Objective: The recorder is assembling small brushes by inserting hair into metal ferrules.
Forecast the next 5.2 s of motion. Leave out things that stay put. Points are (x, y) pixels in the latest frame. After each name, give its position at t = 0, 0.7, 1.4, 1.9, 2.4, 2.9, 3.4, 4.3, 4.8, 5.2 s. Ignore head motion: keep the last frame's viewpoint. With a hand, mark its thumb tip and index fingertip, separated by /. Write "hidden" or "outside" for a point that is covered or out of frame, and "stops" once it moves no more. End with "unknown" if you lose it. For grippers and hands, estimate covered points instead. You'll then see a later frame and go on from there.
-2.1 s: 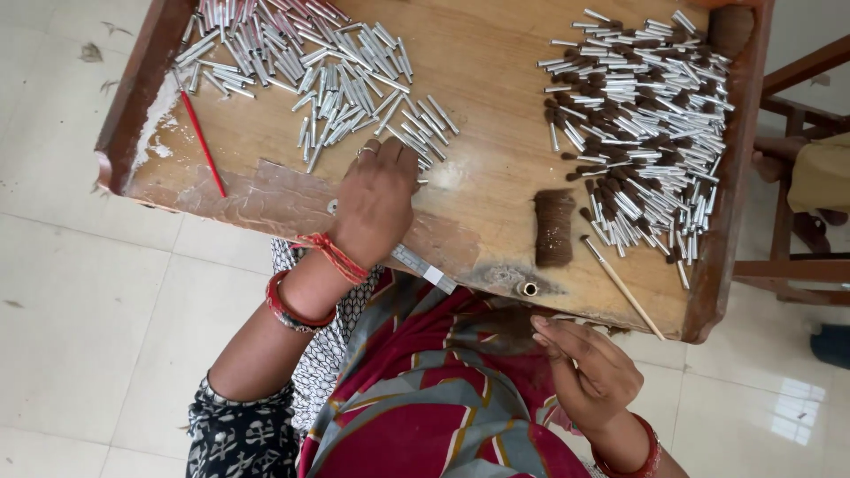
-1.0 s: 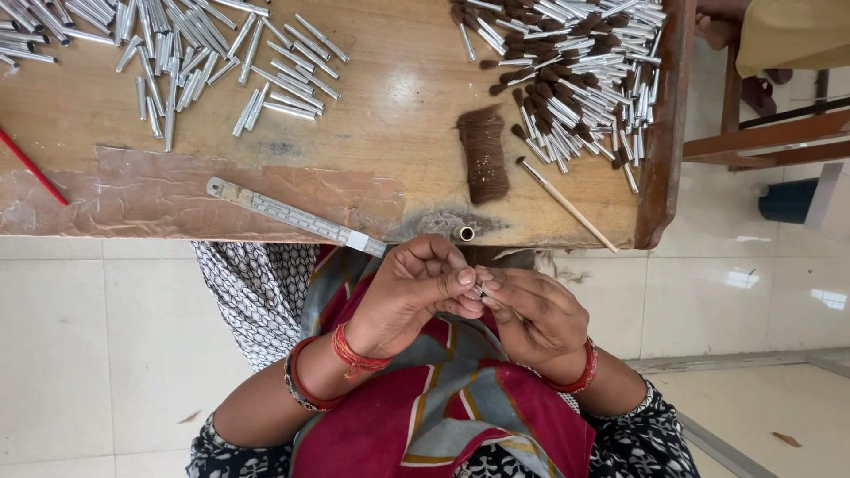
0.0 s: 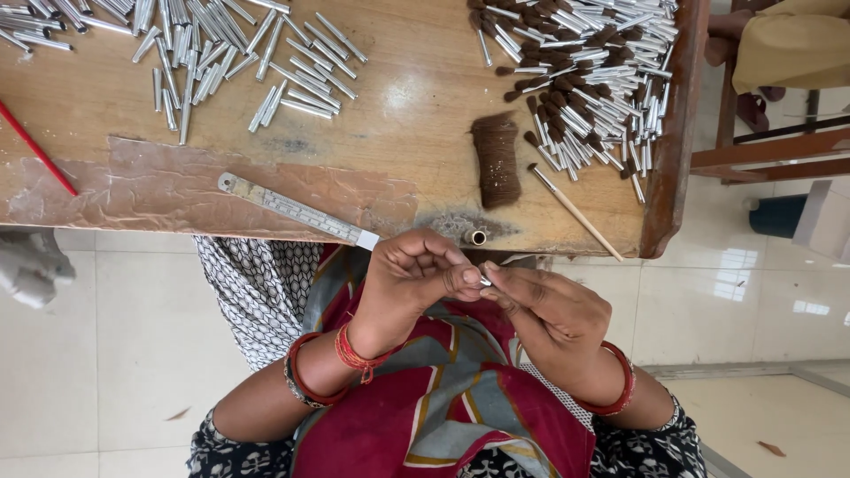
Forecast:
silver metal ferrule: (482, 280) (480, 280) (483, 274) (479, 265) (455, 226) (464, 230) (454, 215) (492, 269) (483, 272) (444, 285)
wooden-handled brush: (575, 211) (575, 211) (575, 211) (575, 211) (555, 232) (518, 266) (545, 237) (585, 212) stops
tuft of brown hair: (490, 284) (497, 290) (501, 277) (492, 276) hidden hidden hidden hidden hidden (432, 284)
left hand: (465, 270)/(460, 263) (474, 281)/(467, 266) (467, 279)/(461, 268) (474, 279)/(478, 252) (448, 232)/(446, 221) (458, 235)/(451, 225) (453, 236)/(449, 220) (488, 287)/(486, 272) (473, 292)/(463, 265) (423, 313)/(427, 304)
right hand: (500, 293)/(497, 269) (502, 299)/(502, 271) (493, 304)/(506, 271) (492, 286)/(500, 270) (562, 236)/(566, 223) (523, 279)/(522, 262) (546, 254)/(549, 240) (502, 272)/(503, 264) (490, 285)/(490, 275) (462, 288)/(456, 273)

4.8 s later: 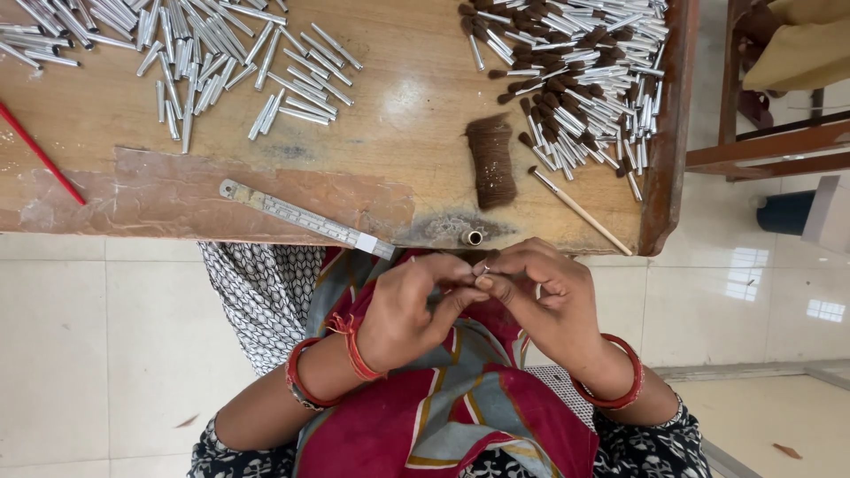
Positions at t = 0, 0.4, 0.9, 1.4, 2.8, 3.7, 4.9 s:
silver metal ferrule: (481, 271) (443, 284) (397, 264) (426, 261) hidden hidden hidden
tuft of brown hair: hidden (431, 283) (381, 259) (409, 256) hidden hidden hidden
tuft of brown hair: hidden hidden hidden hidden hidden (501, 235) (485, 282)
left hand: (471, 290)/(461, 264) (422, 312)/(426, 302) (334, 268)/(340, 240) (376, 266)/(355, 239) (506, 214)/(530, 131) (512, 200)/(524, 125) (481, 286)/(479, 287)
right hand: (488, 284)/(488, 274) (461, 287)/(454, 272) (413, 278)/(399, 260) (437, 274)/(426, 257) (520, 242)/(515, 225) (513, 248)/(510, 222) (492, 297)/(495, 273)

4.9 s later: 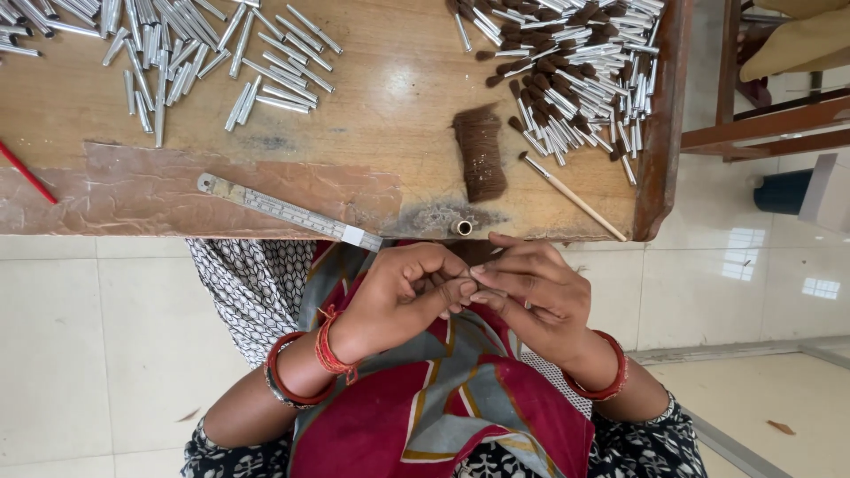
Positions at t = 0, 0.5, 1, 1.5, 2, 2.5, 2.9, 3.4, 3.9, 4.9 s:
small brass shaping cup: (464, 228) (464, 228) (476, 239) (476, 246) (471, 237) (470, 236) (476, 237) (474, 231) (473, 236) (470, 229)
tuft of brown hair: (471, 281) (487, 245) (478, 234) (476, 244) (470, 236) (470, 234) (475, 235) (475, 229) (475, 233) (486, 265)
left hand: (468, 286)/(467, 286) (457, 256)/(447, 229) (460, 251)/(476, 223) (458, 256)/(462, 201) (447, 256)/(448, 192) (462, 258)/(450, 222) (468, 253)/(454, 224) (463, 246)/(458, 225) (463, 250)/(459, 222) (458, 269)/(462, 269)
right hand: (479, 296)/(480, 273) (501, 251)/(499, 241) (491, 245)/(490, 226) (480, 271)/(483, 236) (473, 248)/(471, 223) (479, 249)/(473, 220) (479, 251)/(474, 221) (475, 254)/(478, 213) (482, 233)/(481, 220) (519, 272)/(515, 259)

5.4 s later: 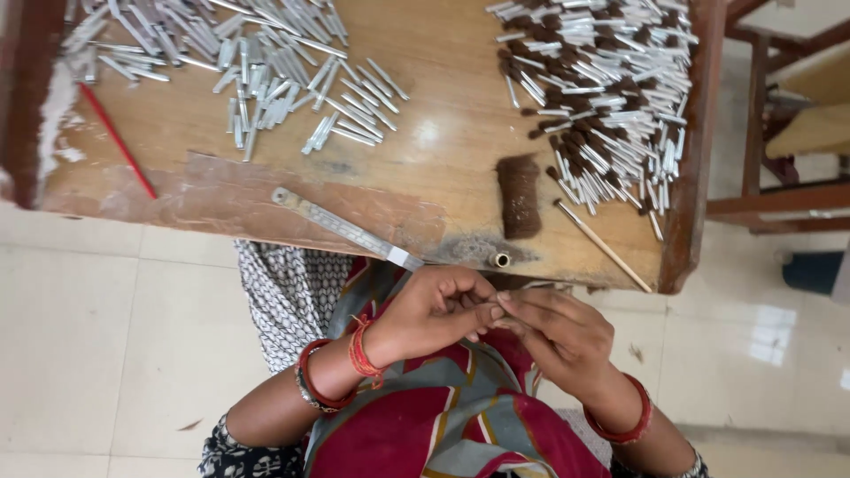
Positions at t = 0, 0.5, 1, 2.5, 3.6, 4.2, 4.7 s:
silver metal ferrule: hidden hidden (451, 225) (498, 293) (499, 291) (503, 288) (537, 300)
tuft of brown hair: (495, 301) (497, 294) (499, 286) (510, 300) (519, 299) (518, 290) hidden
left hand: (492, 308)/(495, 304) (386, 186)/(386, 179) (428, 234)/(440, 221) (482, 288)/(478, 279) (479, 286)/(477, 274) (481, 289)/(477, 278) (450, 238)/(449, 221)
right hand: (510, 320)/(506, 295) (519, 300)/(516, 286) (532, 300)/(526, 287) (515, 309)/(512, 286) (532, 313)/(528, 288) (505, 314)/(519, 277) (543, 308)/(559, 308)

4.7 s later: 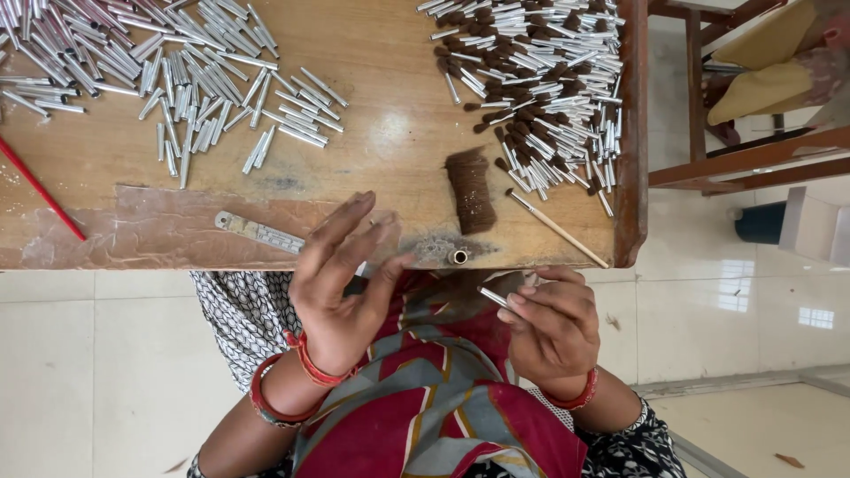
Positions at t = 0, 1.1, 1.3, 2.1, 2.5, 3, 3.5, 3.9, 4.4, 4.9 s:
silver metal ferrule: (495, 297) (445, 250) (450, 254) (470, 277) (472, 282) (466, 290) (388, 293) (383, 287) hidden hidden
wooden-handled brush: (556, 228) (496, 282) (494, 281) (551, 226) stops
tuft of brown hair: hidden hidden hidden hidden hidden (453, 293) (374, 288) (369, 282) hidden hidden
left hand: (398, 246)/(393, 230) (441, 259)/(438, 247) (448, 266)/(444, 254) (461, 293)/(464, 279) (467, 302)/(468, 286) (426, 315)/(431, 300) (320, 300)/(329, 269) (323, 300)/(334, 269) (398, 247)/(394, 218) (475, 218)/(485, 188)
right hand: (502, 304)/(517, 304) (501, 292)/(499, 278) (502, 293)/(500, 279) (477, 287)/(477, 274) (480, 285)/(484, 279) (465, 306)/(467, 296) (404, 303)/(390, 287) (396, 298)/(384, 282) (528, 207)/(531, 188) (521, 267)/(492, 245)

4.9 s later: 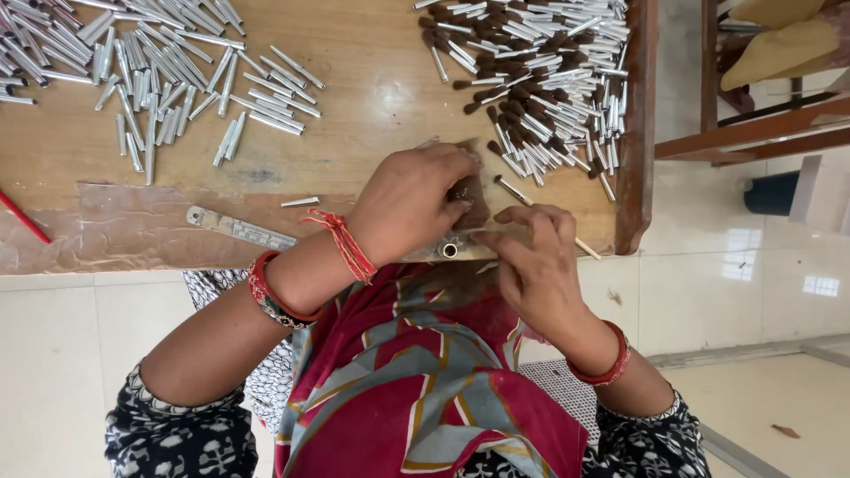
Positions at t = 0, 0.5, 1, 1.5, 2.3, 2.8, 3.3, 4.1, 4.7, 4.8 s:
tuft of brown hair: hidden hidden (479, 225) (464, 241) (455, 286) (456, 293) (461, 250) stops
left hand: (460, 207)/(469, 175) (469, 217)/(488, 143) (468, 229)/(480, 146) (459, 211)/(456, 141) (443, 289)/(444, 283) (450, 298)/(451, 300) (446, 265)/(451, 241) (441, 272)/(431, 202) (423, 273)/(417, 219) (423, 269)/(417, 229)
right hand: (511, 256)/(480, 234) (482, 252)/(480, 233) (482, 250)/(479, 238) (478, 255)/(474, 236) (468, 292)/(460, 283) (465, 299)/(464, 287) (475, 253)/(474, 240) (462, 279)/(463, 244) (453, 260)/(452, 235) (455, 262)/(452, 240)

